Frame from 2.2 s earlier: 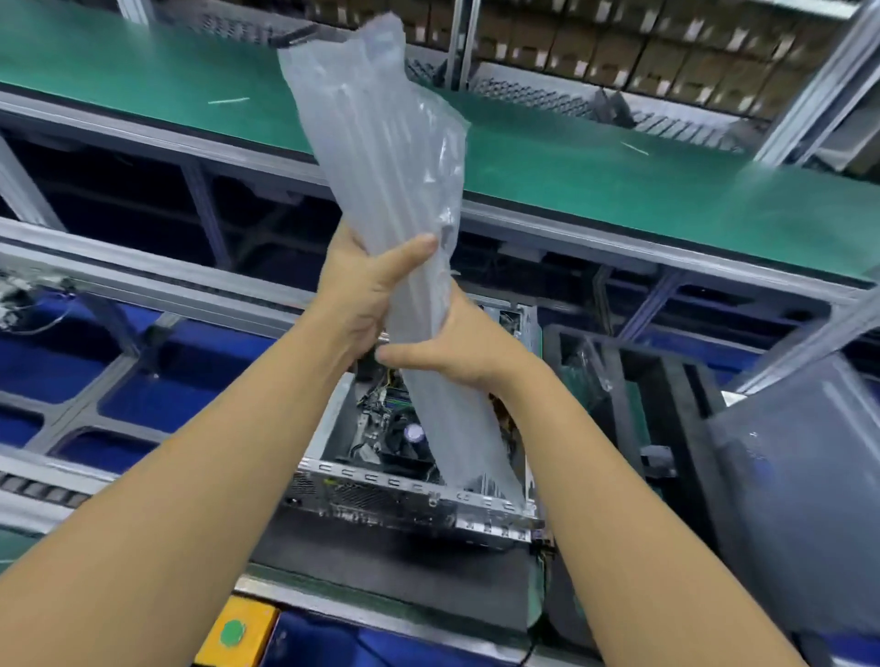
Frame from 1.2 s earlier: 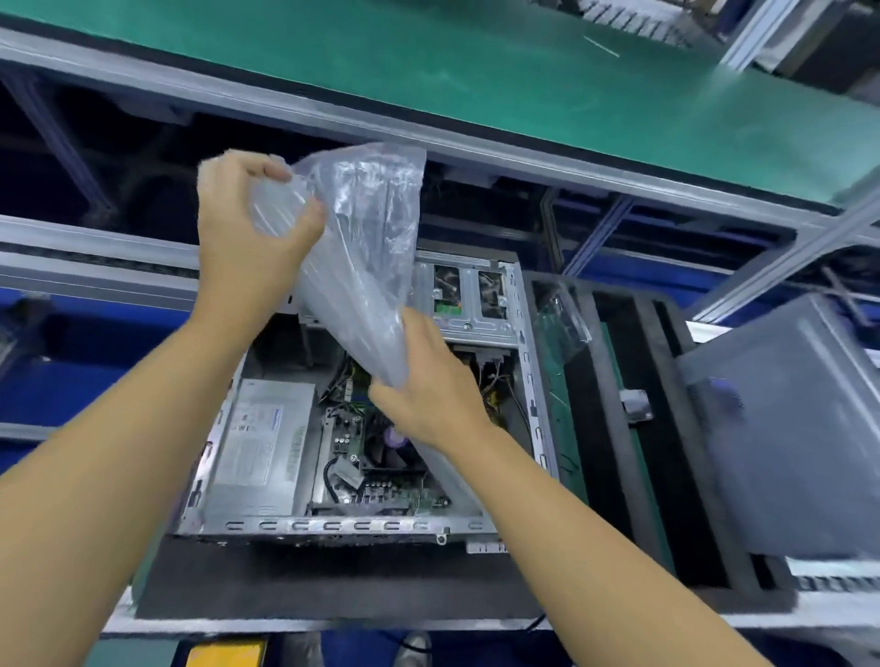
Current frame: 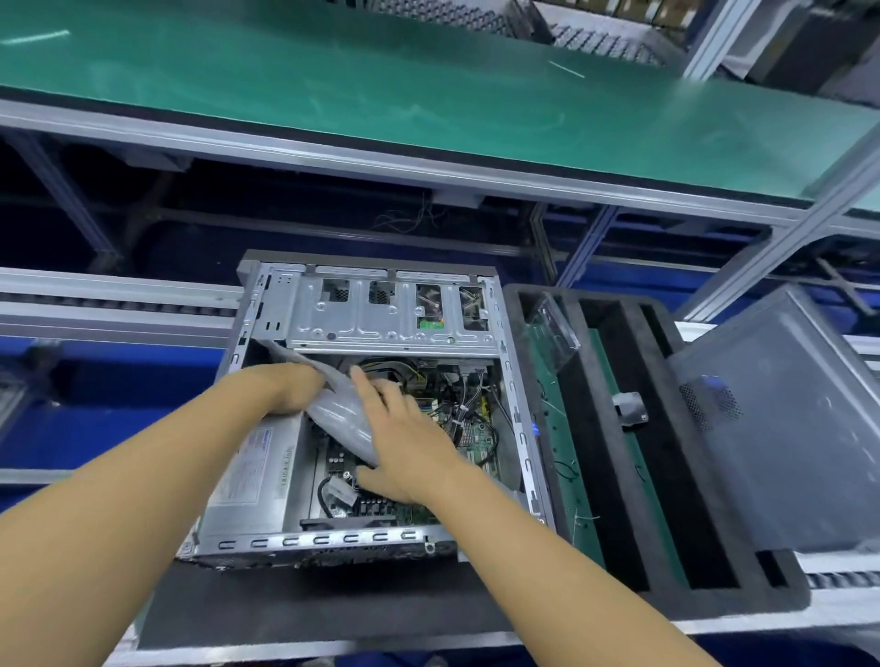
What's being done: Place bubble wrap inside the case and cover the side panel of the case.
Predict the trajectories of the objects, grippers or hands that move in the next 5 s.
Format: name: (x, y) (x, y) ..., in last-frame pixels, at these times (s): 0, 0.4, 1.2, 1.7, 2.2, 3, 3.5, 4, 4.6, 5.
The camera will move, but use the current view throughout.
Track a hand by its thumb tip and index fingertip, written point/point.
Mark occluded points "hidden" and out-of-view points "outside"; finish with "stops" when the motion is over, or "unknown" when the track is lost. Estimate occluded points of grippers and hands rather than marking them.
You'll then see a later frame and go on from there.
translucent bubble wrap bag: (344, 413) (442, 452) (459, 454) (459, 454) (459, 454) hidden hidden hidden hidden hidden
gray vented side panel: (787, 424) (787, 424) (787, 424) (784, 423) (754, 375) (463, 341) (375, 392) (395, 401) (392, 410) (381, 397)
left hand: (306, 384)/(305, 391) (342, 361)/(334, 357) (553, 369)/(539, 380) (753, 418)/(750, 431) (851, 331)/(741, 352) (365, 332)/(390, 335) (269, 391)/(250, 356) (314, 411)/(303, 359) (264, 380)/(243, 342) (234, 381)/(228, 354)
right hand: (364, 468)/(352, 371) (344, 450)/(349, 398) (574, 385)/(564, 370) outside (849, 405)/(839, 399) (357, 443)/(340, 378) (296, 556)/(267, 456) (287, 564)/(296, 461) (304, 548)/(252, 515) (309, 540)/(249, 529)

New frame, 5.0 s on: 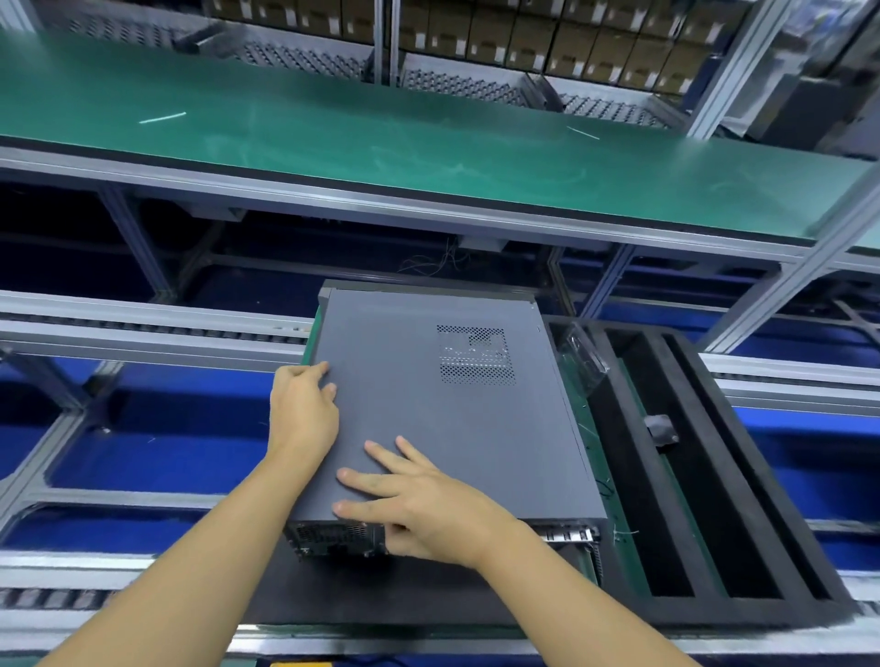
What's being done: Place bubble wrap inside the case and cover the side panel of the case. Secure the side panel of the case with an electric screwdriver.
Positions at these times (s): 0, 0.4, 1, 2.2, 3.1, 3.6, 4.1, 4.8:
gray vented side panel: (443, 402) (439, 399) (435, 399) (420, 398) (424, 385) stops
left hand: (326, 381)/(319, 361) (368, 390)/(342, 350) (381, 381)/(346, 339) (439, 299)/(418, 284) (517, 353)/(507, 340) (637, 426)/(642, 430) (627, 424)/(634, 430) (651, 424)/(655, 419)
right hand: (394, 512)/(345, 501) (417, 453)/(426, 397) (464, 409)/(476, 368) (429, 519)/(411, 438) (511, 436)/(503, 427) (642, 558)/(632, 556) (621, 533)/(616, 542) (645, 431)/(636, 425)

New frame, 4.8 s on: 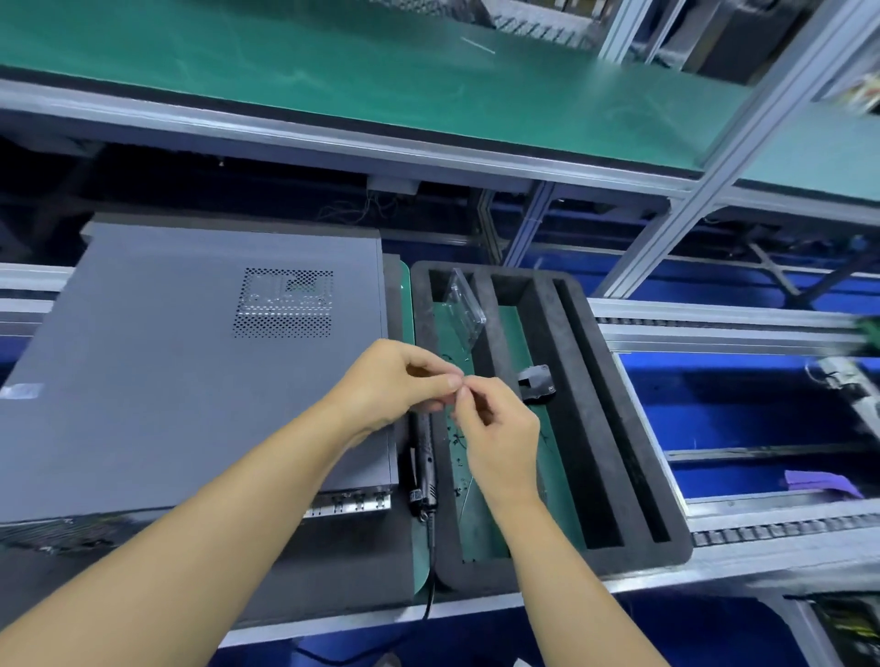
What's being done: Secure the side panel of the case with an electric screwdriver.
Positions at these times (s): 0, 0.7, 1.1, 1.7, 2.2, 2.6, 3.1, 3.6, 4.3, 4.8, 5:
black corded electric screwdriver: (424, 454) (420, 420) (436, 412) (275, 541) (250, 612) (239, 605) (221, 588) (263, 635) outside outside outside
small screw: (462, 381) hidden hidden (240, 357) (239, 392) (230, 393) (220, 393) (283, 420) (366, 556) (362, 537) (364, 529)
left hand: (460, 383)/(466, 378) (332, 356)/(337, 351) (291, 327)/(301, 325) (241, 360)/(257, 355) (237, 401)/(252, 389) (224, 388)/(246, 386) (215, 391)/(231, 389) (284, 417)/(299, 420) (350, 488)/(375, 439) (368, 490)/(392, 437) (368, 487)/(390, 436)
right hand: (462, 390)/(453, 384) (409, 470)/(432, 449) (423, 450)/(430, 420) (301, 562)/(304, 507) (279, 625)/(283, 569) (267, 617)/(276, 563) (260, 599)/(261, 553) (279, 643)/(293, 580) outside outside outside

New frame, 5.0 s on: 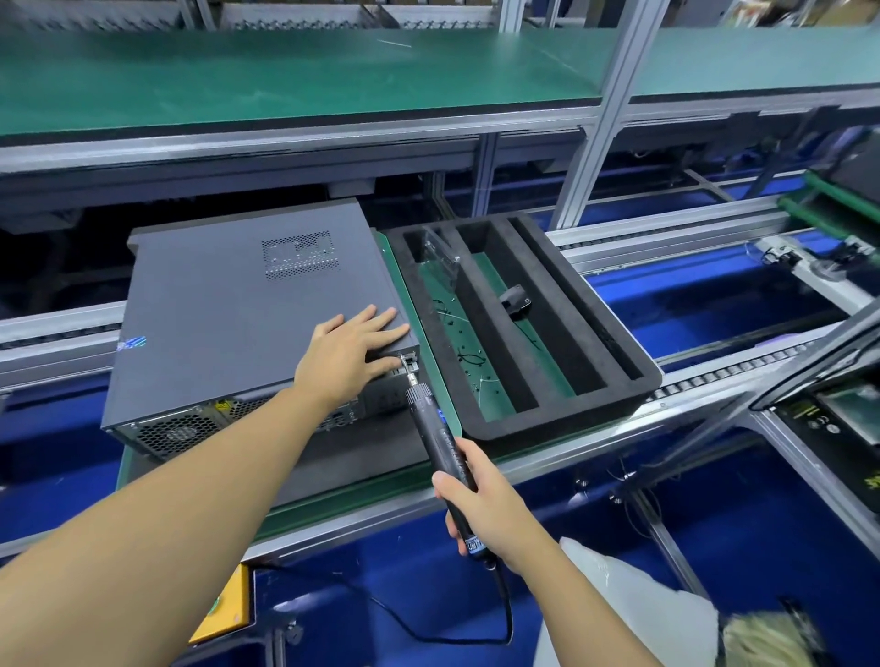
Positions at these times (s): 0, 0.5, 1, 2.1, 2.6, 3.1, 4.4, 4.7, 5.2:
black corded electric screwdriver: (440, 452) (439, 451) (435, 450) (545, 357) (546, 324) (546, 333) (533, 345) stops
left hand: (399, 357)/(405, 321) (397, 355)/(406, 324) (393, 360)/(406, 323) (462, 321)/(480, 323) (467, 342)/(474, 342) (470, 337)/(475, 340) (483, 321)/(487, 325) (468, 373)/(471, 369) (478, 406)/(487, 408)
right hand: (432, 474)/(448, 436) (436, 469)/(451, 431) (424, 462)/(423, 453) (526, 369)/(530, 355) (535, 335)/(531, 323) (537, 342)/(531, 333) (531, 355)/(520, 350) stops

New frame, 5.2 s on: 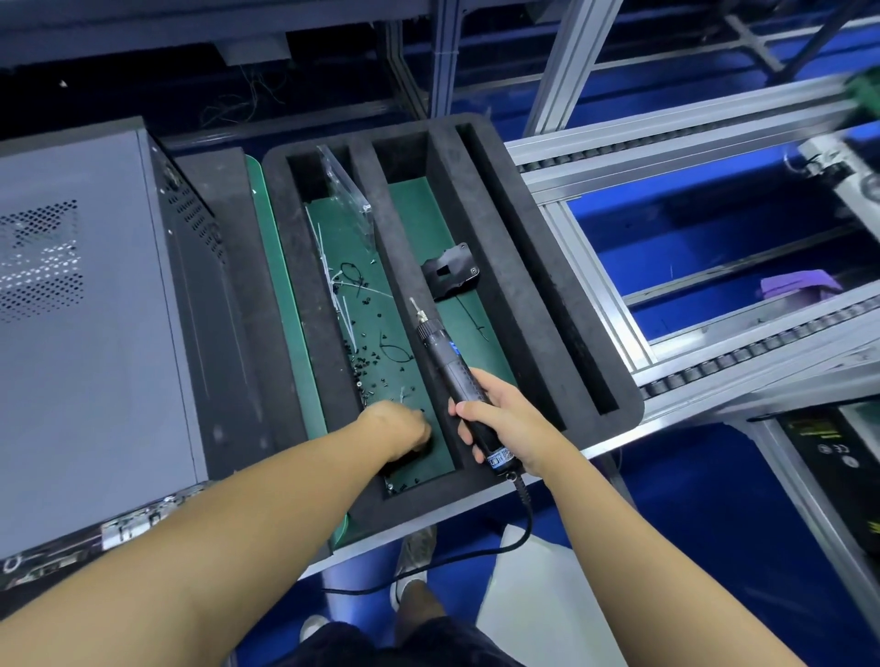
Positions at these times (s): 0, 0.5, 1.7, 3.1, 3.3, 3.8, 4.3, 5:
black corded electric screwdriver: (463, 388) (463, 388) (464, 386) (229, 577) (162, 655) outside outside outside
small screw: hidden hidden hidden (70, 383) outside outside outside outside
left hand: (392, 437)/(409, 430) (384, 434)/(404, 420) (389, 443)/(401, 424) (67, 413)/(79, 386) outside outside outside outside
right hand: (452, 407)/(443, 387) (451, 407)/(442, 388) (454, 406)/(445, 388) (238, 654)/(203, 538) outside/(125, 619) outside outside/(22, 645) outside

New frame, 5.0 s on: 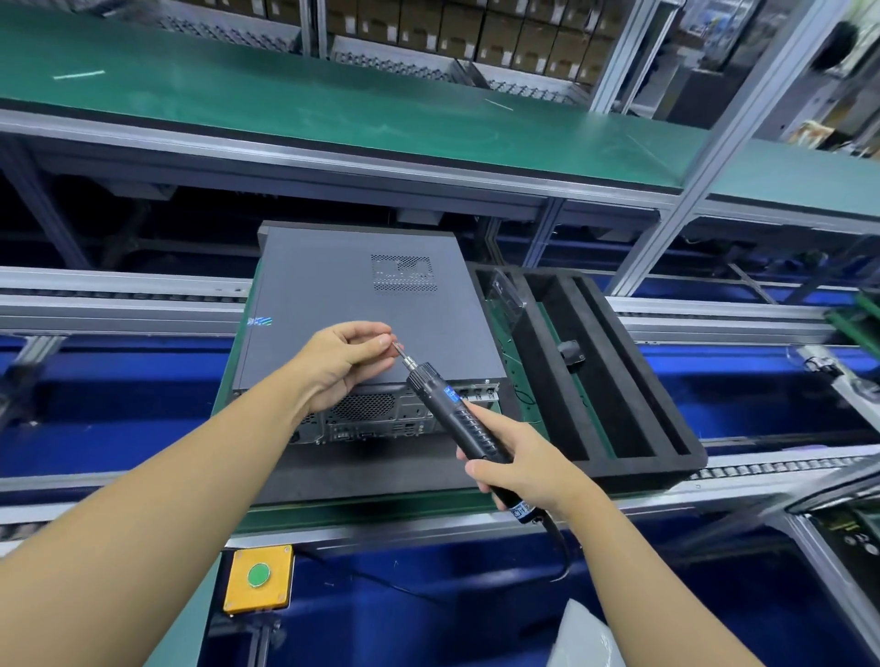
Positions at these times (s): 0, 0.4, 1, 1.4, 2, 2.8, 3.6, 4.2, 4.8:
black corded electric screwdriver: (461, 429) (460, 434) (414, 439) (394, 471) (344, 513) (346, 503) (325, 504) (321, 501) (396, 495)
small screw: (395, 344) (392, 353) (354, 336) (351, 360) (313, 404) (318, 396) (317, 397) (314, 396) hidden
left hand: (387, 344)/(388, 332) (385, 355)/(390, 344) (363, 353)/(373, 360) (306, 377)/(319, 342) (317, 403)/(337, 359) (321, 399)/(336, 358) (292, 393)/(337, 360) (314, 394)/(338, 362) (326, 385)/(336, 368)
right hand: (465, 465)/(452, 396) (465, 471)/(448, 405) (401, 473)/(399, 406) (377, 507)/(376, 445) (324, 551)/(336, 481) (326, 535)/(338, 471) (303, 522)/(303, 493) (292, 519)/(298, 507) (372, 522)/(375, 476)

